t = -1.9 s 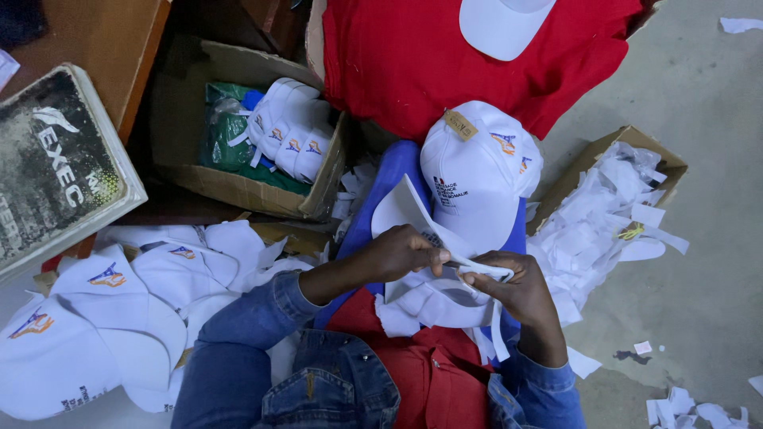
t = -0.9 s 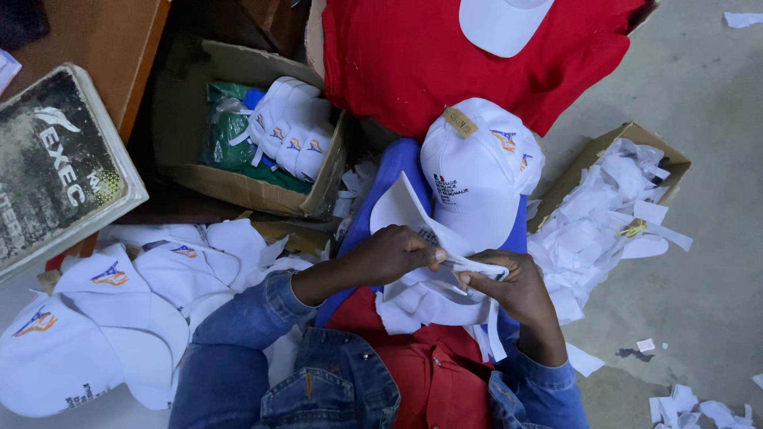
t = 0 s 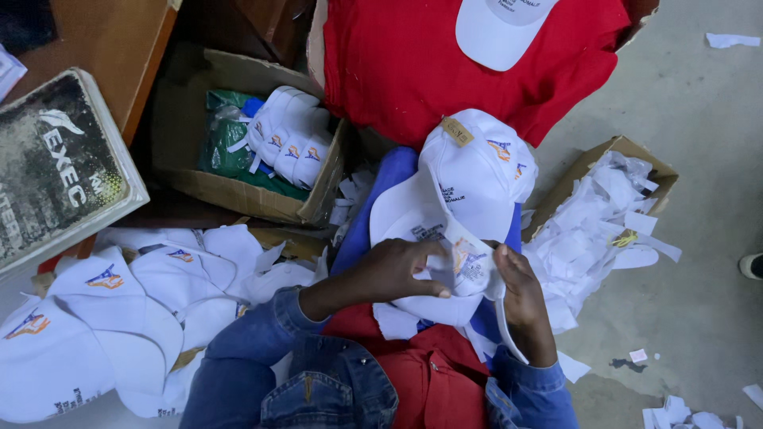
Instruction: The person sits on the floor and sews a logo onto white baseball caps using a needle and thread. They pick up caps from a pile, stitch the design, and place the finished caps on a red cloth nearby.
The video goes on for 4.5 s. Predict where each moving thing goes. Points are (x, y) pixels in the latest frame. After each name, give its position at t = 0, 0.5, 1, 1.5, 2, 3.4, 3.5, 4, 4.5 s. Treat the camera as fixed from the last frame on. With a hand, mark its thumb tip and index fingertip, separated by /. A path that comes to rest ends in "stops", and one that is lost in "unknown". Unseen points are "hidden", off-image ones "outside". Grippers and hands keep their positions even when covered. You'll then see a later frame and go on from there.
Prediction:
white embroidered baseball cap: (439, 248) (439, 253) (430, 251) (389, 241) (21, 298) (82, 335) stops
white embroidered baseball cap with tan label: (473, 170) (473, 170) (473, 170) (473, 170) (473, 170) (474, 184) (475, 183) (493, 221) (476, 228)
small thread snips: (445, 257) (438, 245) (393, 233) (354, 223) outside (454, 184) (440, 195) (425, 245) (451, 250)
left hand: (443, 289)/(441, 270) (435, 252)/(449, 235) (422, 279)/(414, 288) (368, 236)/(365, 224) outside (452, 187)/(452, 180) (445, 190)/(447, 182) (447, 259)/(449, 224) (448, 261)/(453, 235)
right hand: (493, 250)/(474, 249) (501, 245)/(481, 248) (494, 242)/(471, 243) (439, 309)/(407, 292) (462, 234)/(453, 236) (509, 212)/(507, 213) (505, 213)/(505, 214) (532, 243)/(523, 221) (491, 259)/(499, 230)

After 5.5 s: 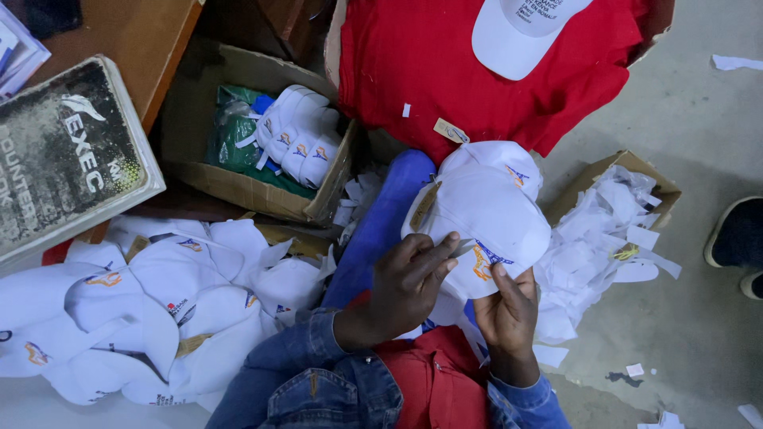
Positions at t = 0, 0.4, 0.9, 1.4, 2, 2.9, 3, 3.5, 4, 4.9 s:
small thread snips: (458, 249) (457, 247) (453, 247) (457, 248) (460, 248) (475, 269) (476, 268) (471, 266) (466, 261) (466, 258)
left hand: (451, 258)/(459, 236) (452, 256)/(461, 233) (450, 253)/(458, 230) (451, 256)/(460, 234) (454, 256)/(465, 237) (470, 277)/(484, 254) (471, 277)/(484, 254) (469, 275)/(480, 256) (464, 273)/(481, 255) (454, 267)/(477, 255)
right hand: (497, 262)/(506, 235) (499, 263)/(510, 233) (499, 262)/(513, 232) (502, 264)/(513, 233) (513, 262)/(515, 235) (515, 254)/(504, 247) (514, 255)/(504, 248) (512, 253)/(500, 249) stops

